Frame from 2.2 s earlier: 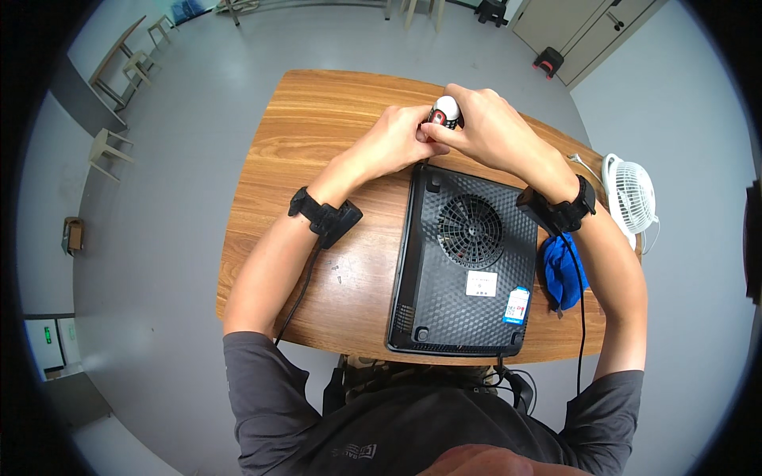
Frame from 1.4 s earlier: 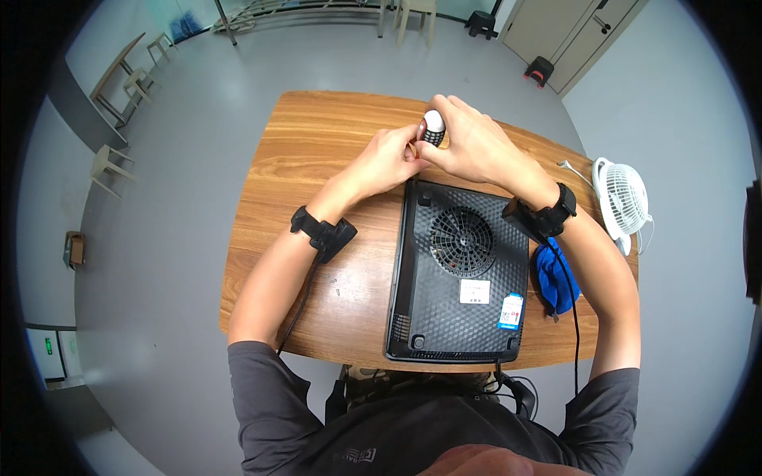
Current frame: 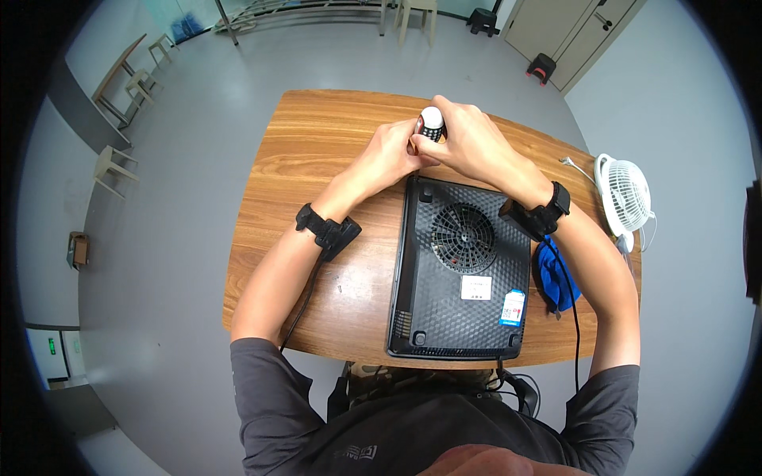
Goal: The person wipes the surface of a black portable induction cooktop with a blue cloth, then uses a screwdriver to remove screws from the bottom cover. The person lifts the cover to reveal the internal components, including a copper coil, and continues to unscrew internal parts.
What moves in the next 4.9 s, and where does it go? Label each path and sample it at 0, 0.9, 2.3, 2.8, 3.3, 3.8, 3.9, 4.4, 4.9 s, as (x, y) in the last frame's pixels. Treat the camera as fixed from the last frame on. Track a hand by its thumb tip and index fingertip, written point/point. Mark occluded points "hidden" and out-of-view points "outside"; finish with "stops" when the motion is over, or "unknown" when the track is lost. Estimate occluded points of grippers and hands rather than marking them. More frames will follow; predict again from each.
red, white and black screwdriver: (427, 133) (428, 134) (424, 132) (435, 138) (449, 142) stops
left hand: (427, 157)/(420, 140) (427, 158)/(421, 140) (427, 158)/(419, 140) (413, 177)/(408, 175) (415, 175)/(406, 181) (409, 175)/(399, 179) (406, 175)/(397, 180) (409, 174)/(398, 178) (401, 172)/(400, 176)
right hand: (419, 136)/(440, 123) (419, 137)/(440, 125) (413, 136)/(439, 120) (424, 135)/(452, 124) (439, 139)/(464, 130) (442, 140)/(465, 131) stops

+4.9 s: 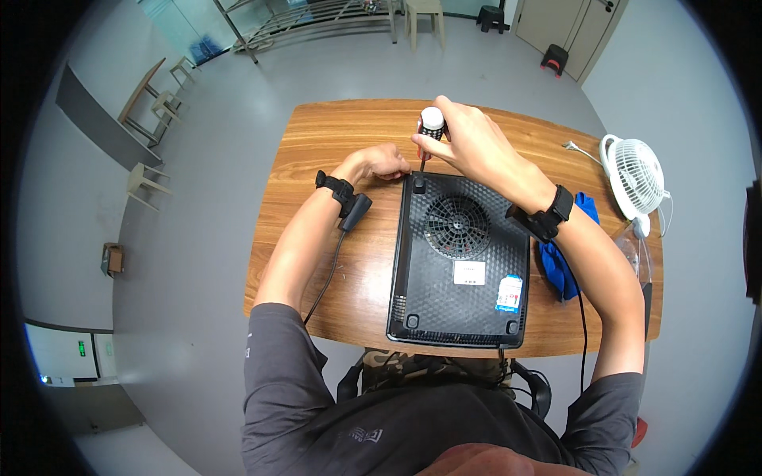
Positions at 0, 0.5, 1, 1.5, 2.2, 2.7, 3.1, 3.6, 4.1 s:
red, white and black screwdriver: (427, 136) (432, 136) (434, 135) (433, 136) (426, 136) (392, 179) (377, 219) (381, 235) (370, 245)
left hand: (406, 171)/(406, 174) (411, 164)/(402, 170) (410, 172)/(405, 174) (407, 174)/(396, 176) (404, 167)/(398, 171) (343, 246)/(342, 245) (343, 255)/(342, 251) (353, 237)/(354, 220) (376, 242)/(365, 223)
right hand: (419, 139)/(443, 121) (420, 140)/(446, 122) (423, 139)/(447, 124) (421, 141)/(447, 124) (418, 138)/(442, 125) (380, 187)/(397, 158) (367, 221)/(386, 194) (371, 238)/(385, 208) (378, 253)/(376, 220)

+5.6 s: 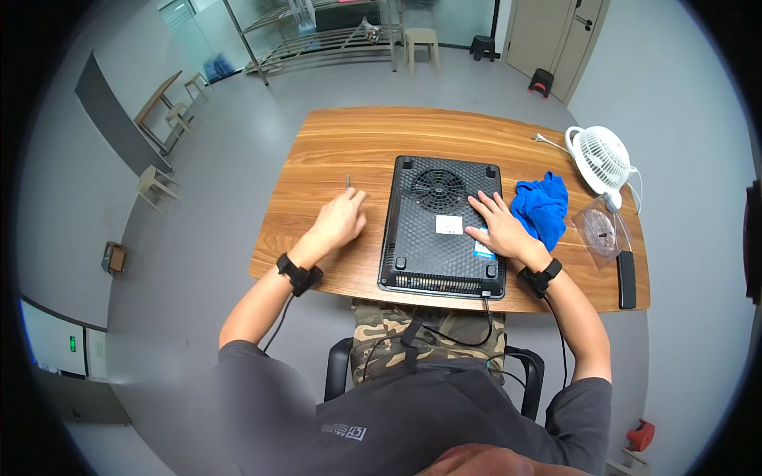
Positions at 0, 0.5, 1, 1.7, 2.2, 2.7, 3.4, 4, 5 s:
black cooktop bottom housing with copper coil: (444, 224) (444, 224) (444, 224) (449, 224) (448, 225) (449, 214) (402, 198) (361, 186) (388, 185)
left hand: (364, 213)/(365, 198) (416, 247)/(390, 219) (414, 261)/(392, 221) (409, 258)/(392, 221) (404, 257)/(391, 221) (396, 249)/(390, 216) (452, 168)/(411, 112) (360, 149)/(348, 111) (324, 180)/(327, 145)

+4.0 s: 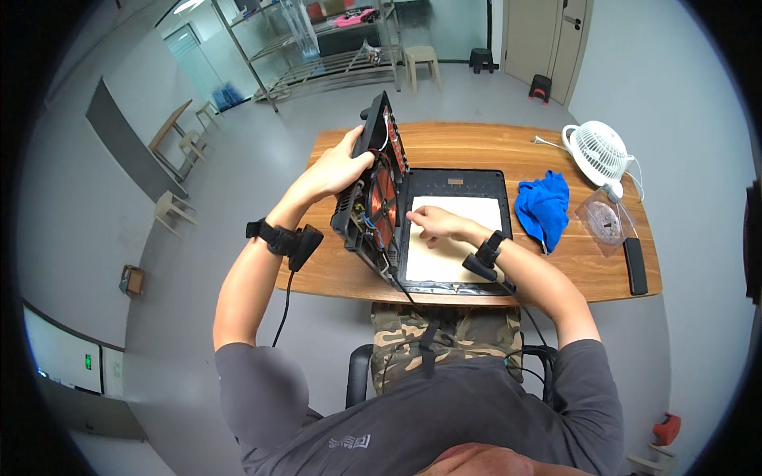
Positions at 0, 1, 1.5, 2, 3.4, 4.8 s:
black cooktop bottom housing with copper coil: (373, 194) (398, 194) (452, 221) (451, 225) (457, 229) (457, 229)
black power cord: (406, 294) (406, 294) (406, 294) (406, 294) (474, 291) (427, 307)
left hand: (370, 160)/(357, 128) (339, 191)/(340, 160) (396, 221)/(401, 199) (400, 222)/(395, 219) (454, 288)/(458, 280) (393, 223)/(390, 215)
right hand: (407, 213)/(415, 220) (451, 202)/(458, 195) (506, 210)/(506, 208) (503, 213)/(508, 210) (522, 215)/(528, 201) (526, 221)/(534, 196)

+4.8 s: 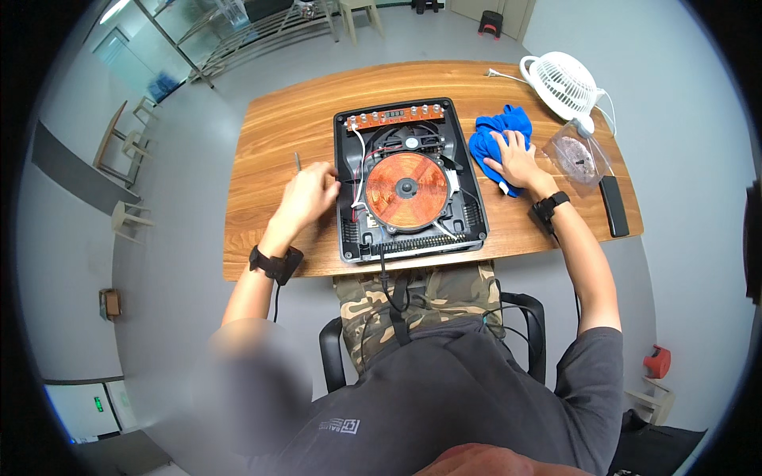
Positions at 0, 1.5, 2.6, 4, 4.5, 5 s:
red, white and black screwdriver: (300, 174) (408, 114) (442, 126) stops
left hand: (333, 186)/(329, 178) (396, 92)/(418, 98) (445, 150)/(436, 140) (450, 151)/(437, 130) (449, 145)/(444, 132) (452, 146)/(446, 127)
right hand: (487, 161)/(493, 134) (403, 134)/(400, 96) (424, 113)/(452, 108) (418, 114)/(449, 101) (429, 115)/(448, 105) (428, 112)/(451, 100)

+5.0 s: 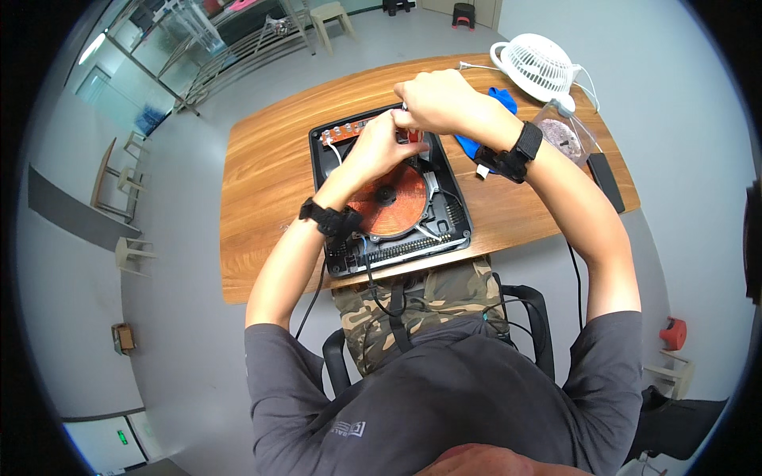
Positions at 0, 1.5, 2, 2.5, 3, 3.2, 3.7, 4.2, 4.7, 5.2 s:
left hand: (424, 147)/(417, 129) (413, 147)/(407, 139) (416, 148)/(407, 142) (417, 151)/(407, 144) (418, 147)/(408, 139) (424, 148)/(412, 137) (424, 145)/(410, 136) (424, 143)/(411, 133) (414, 152)/(405, 141) (402, 166)/(405, 160)

